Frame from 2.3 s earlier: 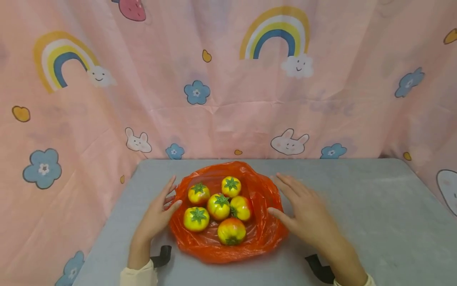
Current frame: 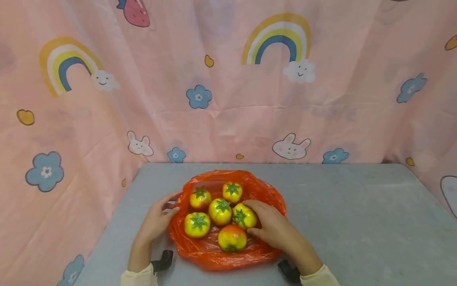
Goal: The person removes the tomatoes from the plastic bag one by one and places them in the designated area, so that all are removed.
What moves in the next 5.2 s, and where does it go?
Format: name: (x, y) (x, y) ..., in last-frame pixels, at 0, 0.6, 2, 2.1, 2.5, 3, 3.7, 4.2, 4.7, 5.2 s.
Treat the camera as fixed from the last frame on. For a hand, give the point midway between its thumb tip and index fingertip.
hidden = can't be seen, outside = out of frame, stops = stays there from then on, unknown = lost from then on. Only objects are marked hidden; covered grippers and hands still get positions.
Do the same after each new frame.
yellow-red tomato: (244, 216) (248, 211) (271, 201) (273, 200) (279, 195) (289, 190) (303, 193) stops
right hand: (251, 215) (254, 210) (276, 200) (278, 199) (286, 195) (296, 189) (311, 191) stops

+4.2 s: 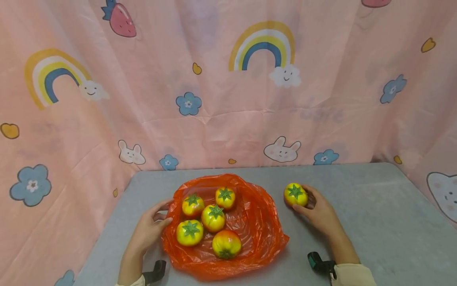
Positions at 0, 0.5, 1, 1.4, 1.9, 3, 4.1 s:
right hand: (303, 194) (304, 194) (303, 194) (303, 193) (297, 185) (234, 235) (234, 240)

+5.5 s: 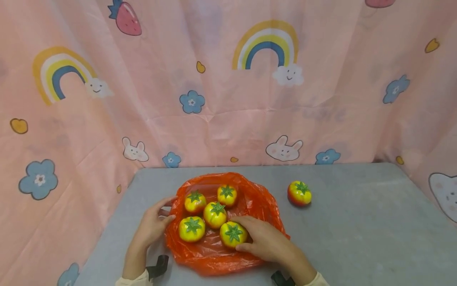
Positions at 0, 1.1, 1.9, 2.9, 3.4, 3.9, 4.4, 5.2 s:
yellow-red tomato: (233, 234) (252, 238) (258, 233) (278, 213) (299, 199) (320, 189) (329, 191) (323, 198)
right hand: (238, 233) (255, 237) (260, 233) (282, 213) (303, 198) (323, 187) (334, 189) (327, 196)

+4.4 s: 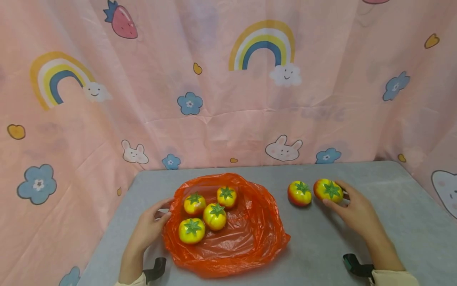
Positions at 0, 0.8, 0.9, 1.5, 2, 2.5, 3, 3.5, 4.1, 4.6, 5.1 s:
right hand: (334, 189) (328, 195) (328, 196) (331, 196) (331, 196) (333, 193) (287, 187) (227, 190) (231, 190) (229, 188) (229, 193)

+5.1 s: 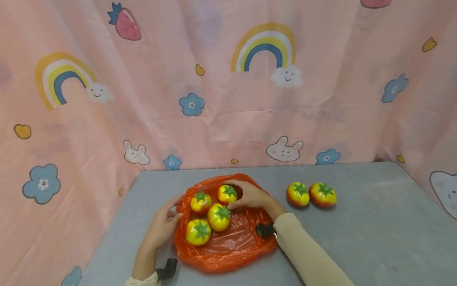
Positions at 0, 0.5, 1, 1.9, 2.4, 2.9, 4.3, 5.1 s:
yellow-red tomato: (227, 195) (231, 197) (233, 192) (271, 199) (288, 211) (301, 220) (344, 192) (350, 198)
right hand: (231, 193) (234, 196) (236, 190) (274, 197) (290, 209) (302, 217) (347, 187) (355, 192)

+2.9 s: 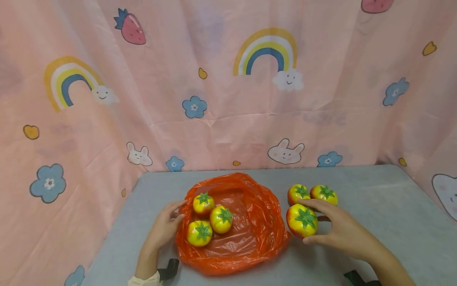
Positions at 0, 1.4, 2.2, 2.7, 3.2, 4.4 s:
yellow-red tomato: (302, 221) (345, 194) (351, 201) stops
right hand: (303, 219) (348, 189) (356, 195) (356, 195) (349, 191) (229, 216)

